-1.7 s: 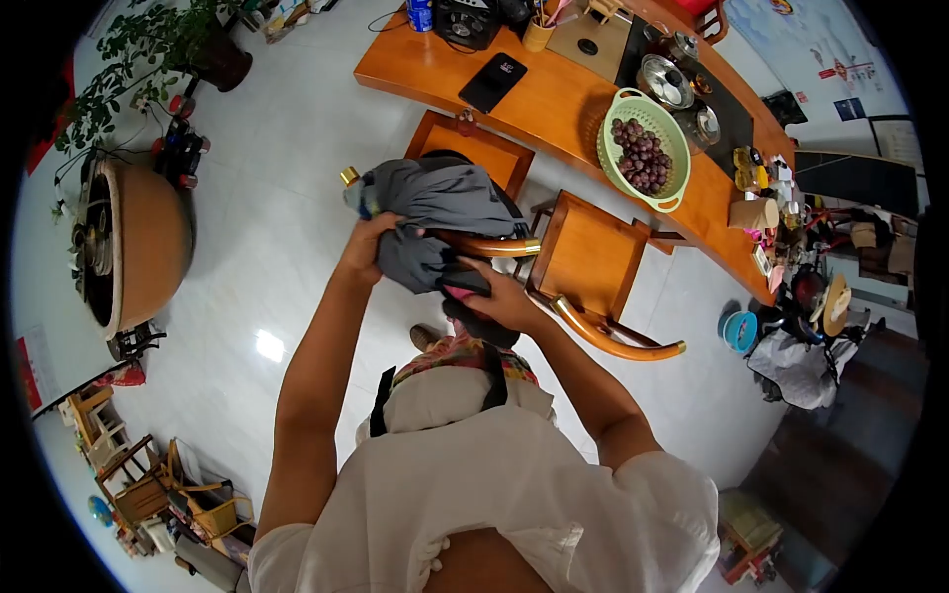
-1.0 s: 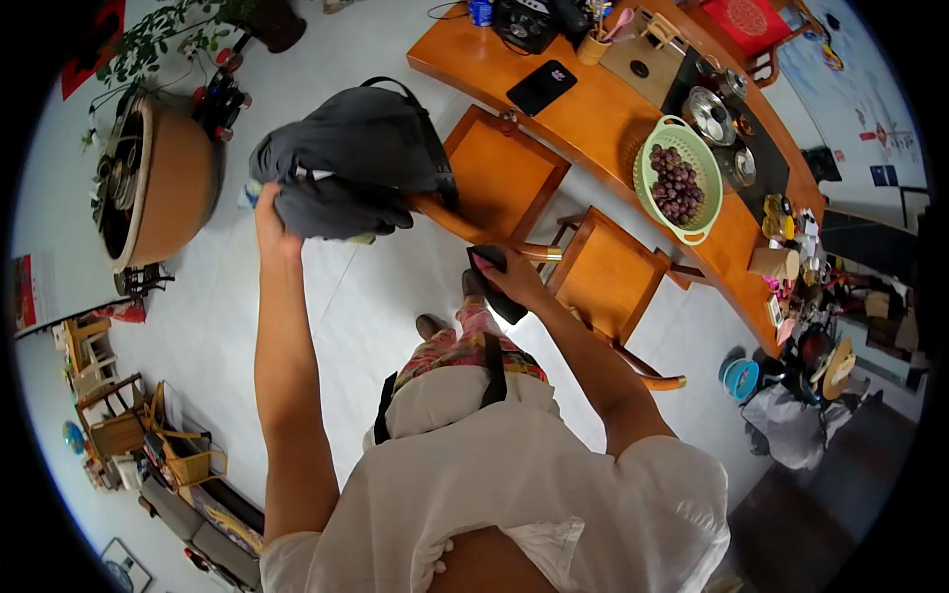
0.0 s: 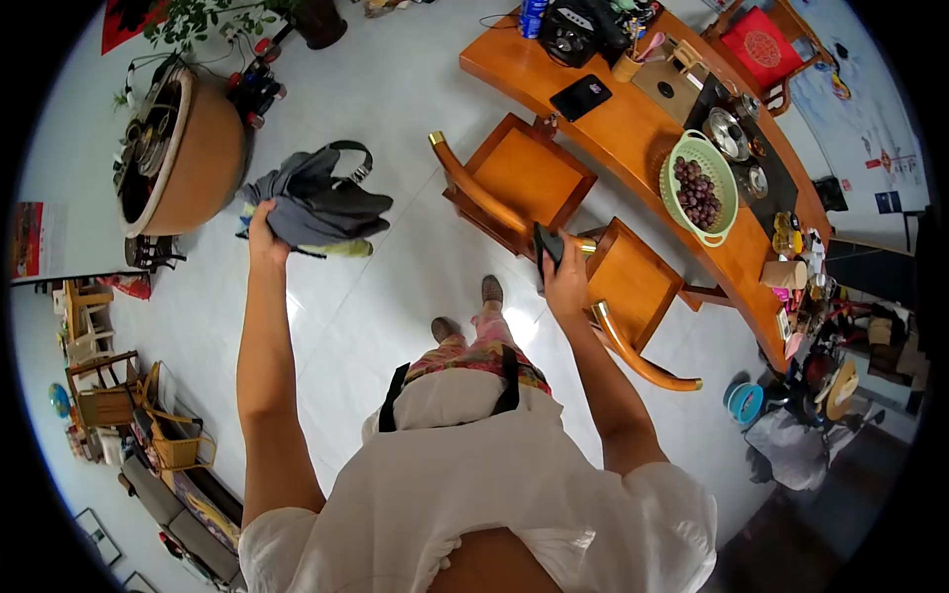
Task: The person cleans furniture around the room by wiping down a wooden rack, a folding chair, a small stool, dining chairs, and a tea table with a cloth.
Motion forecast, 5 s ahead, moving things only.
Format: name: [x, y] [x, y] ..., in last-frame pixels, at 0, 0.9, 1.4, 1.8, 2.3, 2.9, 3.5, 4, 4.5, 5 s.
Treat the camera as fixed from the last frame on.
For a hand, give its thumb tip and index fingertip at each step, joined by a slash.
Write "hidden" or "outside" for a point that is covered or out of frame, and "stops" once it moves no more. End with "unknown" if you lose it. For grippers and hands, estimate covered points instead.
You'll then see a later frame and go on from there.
bundle of gray clothes: [316, 203] [336, 352] [313, 403] [337, 527] outside outside outside outside outside outside
dark gray and pink cloth: [547, 252] [470, 200] [479, 276] [357, 475] [364, 587] outside outside outside outside outside
left hand: [273, 200]/[279, 193] [323, 387]/[321, 374] [327, 426]/[314, 412] [347, 531]/[333, 520] outside outside outside outside outside outside
right hand: [545, 256]/[560, 231] [473, 208]/[471, 174] [471, 283]/[460, 267] [338, 475]/[347, 487] [349, 589]/outside outside outside outside outside outside

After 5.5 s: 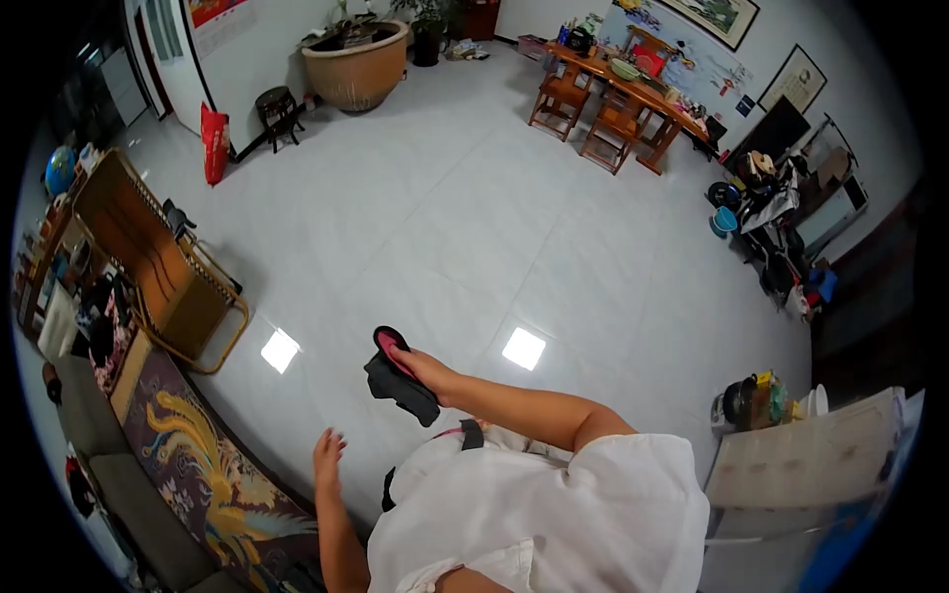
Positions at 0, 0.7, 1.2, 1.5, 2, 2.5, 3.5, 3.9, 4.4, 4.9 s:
dark gray and pink cloth: [400, 378] [568, 272] [574, 184] [592, 158] [608, 107] [604, 79] [617, 63] [598, 61] [570, 56] [584, 66]
left hand: [335, 441]/[331, 432] [553, 259]/[549, 260] [562, 156]/[559, 160] [604, 129]/[602, 134] [613, 91]/[612, 96] [575, 71]/[574, 75] [572, 56]/[570, 60] [562, 54]/[559, 56] [552, 57]/[557, 54] [554, 58]/[556, 57]
right hand: [392, 347]/[384, 365] [587, 254]/[566, 252] [592, 190]/[587, 192] [598, 171]/[596, 178] [622, 114]/[604, 116] [611, 78]/[603, 79] [619, 58]/[618, 62] [594, 58]/[598, 60] [569, 58]/[566, 53] [580, 64]/[583, 67]

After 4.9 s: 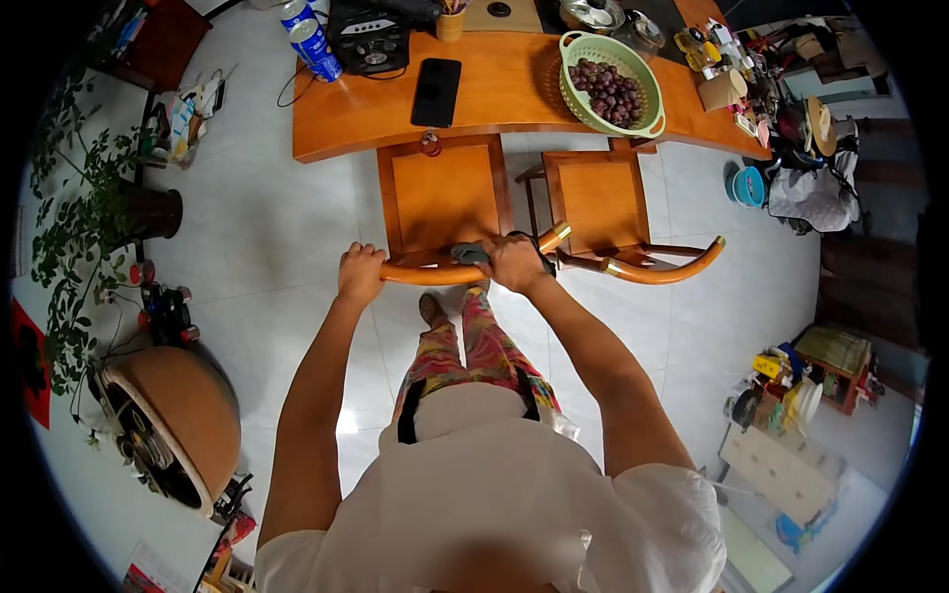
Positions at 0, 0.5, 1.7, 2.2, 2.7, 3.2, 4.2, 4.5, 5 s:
dark gray and pink cloth: [497, 255] [528, 246] [709, 248] [721, 244] [729, 250] [531, 244] [305, 115] [319, 120] [319, 123]
wooden chair with curved backrest: [448, 211] [468, 214] [498, 211] [541, 195] [552, 194] [537, 194] [495, 162] stops
wooden chair with curved backrest: [603, 212] [603, 212] [619, 210] [647, 199] [652, 203] [640, 194] stops
left hand: [380, 274]/[380, 263] [409, 284]/[412, 270] [547, 277]/[550, 261] [593, 249]/[595, 233] [611, 251]/[606, 226] [443, 275]/[435, 255] [239, 242]/[238, 238] [237, 139]/[237, 133] [237, 84]/[243, 74]
right hand: [483, 265]/[492, 248] [531, 257]/[541, 243] [710, 239]/[715, 245] [725, 234]/[730, 241] [730, 239]/[738, 248] [543, 258]/[533, 230] [300, 146]/[294, 111] [319, 151]/[306, 122] [302, 154]/[315, 115]

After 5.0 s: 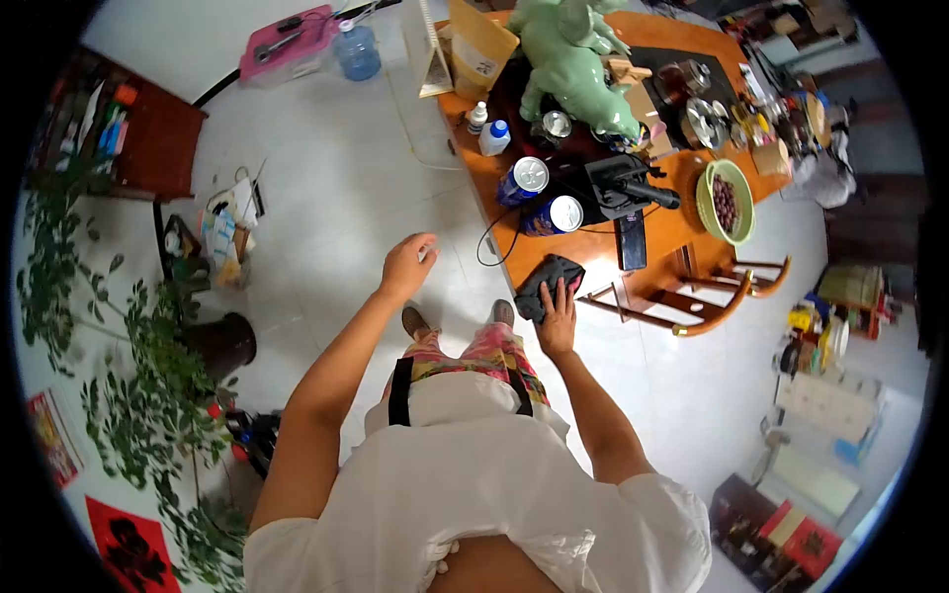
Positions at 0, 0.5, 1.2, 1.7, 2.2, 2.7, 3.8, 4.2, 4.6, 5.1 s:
dark gray and pink cloth: [549, 286] [551, 268] [538, 277] [574, 269] [584, 266] [609, 259] [573, 280] [626, 256] [572, 278] [627, 245]
tall blue can: [523, 181] [525, 181] [524, 191] [520, 183] [514, 174] [510, 172] stops
left hand: [437, 254]/[435, 238] [517, 206]/[511, 160] [514, 205]/[520, 169] [510, 200]/[516, 166] [508, 194]/[514, 160] [507, 194]/[512, 164] [503, 194]/[507, 168] [500, 195]/[506, 168] [499, 194]/[505, 171] [503, 194]/[506, 177]
right hand: [535, 316]/[545, 280] [537, 287]/[550, 255] [507, 285]/[539, 263] [549, 268]/[569, 251] [547, 268]/[580, 250] [577, 252]/[607, 235] [544, 289]/[579, 272] [600, 258]/[630, 247] [551, 287]/[579, 267] [614, 246]/[629, 231]

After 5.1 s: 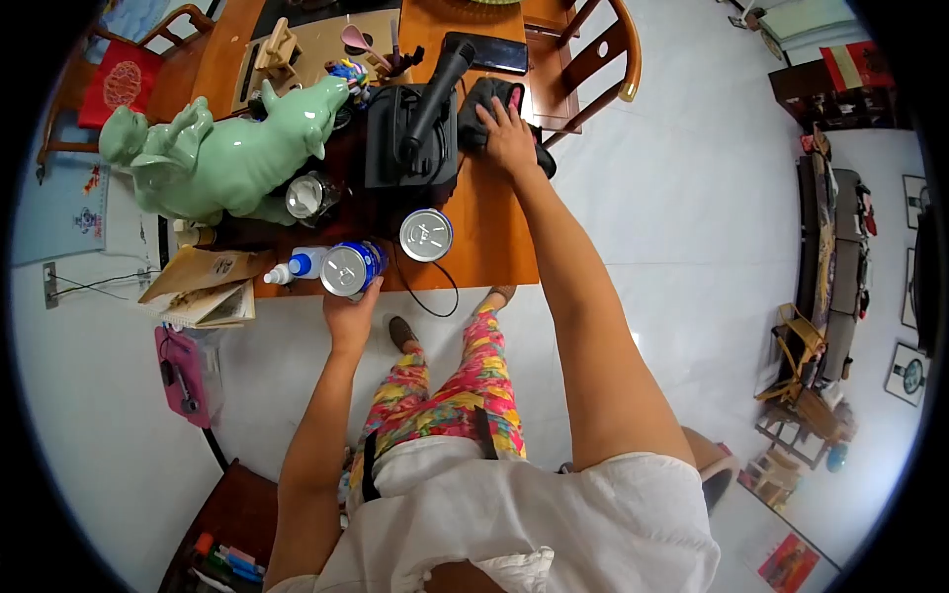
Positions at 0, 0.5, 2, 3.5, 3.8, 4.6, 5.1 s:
dark gray and pink cloth: [495, 119] [509, 260] [523, 164] [482, 107] [516, 161] [510, 155] [518, 189]
tall blue can: [351, 268] [352, 272] [352, 267] [349, 269] [353, 266] [418, 230] [562, 160]
left hand: [378, 280]/[358, 268] [373, 287]/[350, 267] [362, 308]/[341, 287] [374, 306]/[350, 287] [376, 310]/[353, 287] [421, 153]/[356, 114] [410, 126]/[381, 132]
right hand: [491, 136]/[478, 110] [515, 290]/[508, 259] [528, 150]/[540, 147] [470, 126]/[455, 100] [505, 188]/[501, 151] [516, 174]/[506, 143] [526, 212]/[510, 180]

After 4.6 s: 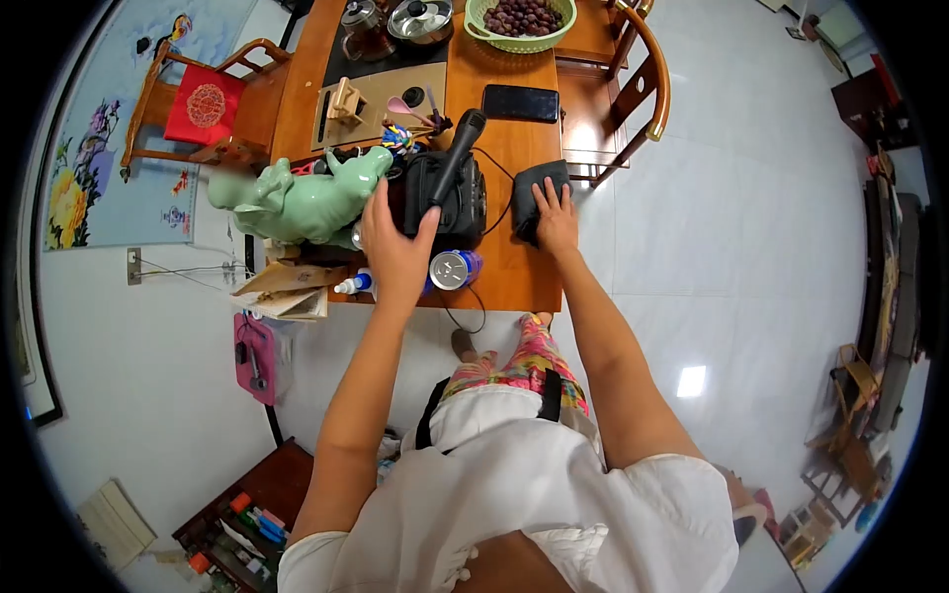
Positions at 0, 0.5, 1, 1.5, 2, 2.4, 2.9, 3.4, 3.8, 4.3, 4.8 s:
dark gray and pink cloth: [540, 199] [544, 229] [544, 216] [494, 177] [518, 188] [541, 224] [536, 200] [534, 261] [525, 235] [524, 251] [527, 246]
black speaker with microphone: [446, 194] [449, 195] [438, 171] [431, 171] [439, 171] [462, 174] [448, 185] [447, 185] stops
left hand: [433, 217]/[387, 189] [437, 187]/[418, 190] [407, 167]/[394, 161] [390, 170]/[375, 163] [414, 164]/[402, 159] [438, 163]/[427, 160] [430, 175]/[416, 173] [443, 208]/[402, 183] [470, 283]/[424, 248] [476, 290]/[430, 281] [490, 270]/[467, 259]
right hand: [544, 215]/[536, 187] [550, 250]/[536, 222] [541, 240]/[525, 216] [475, 213]/[463, 200] [514, 226]/[492, 209] [548, 262]/[527, 241] [533, 231]/[516, 211] [540, 288]/[524, 276] [529, 250]/[520, 220] [533, 273]/[511, 250] [538, 271]/[518, 245]

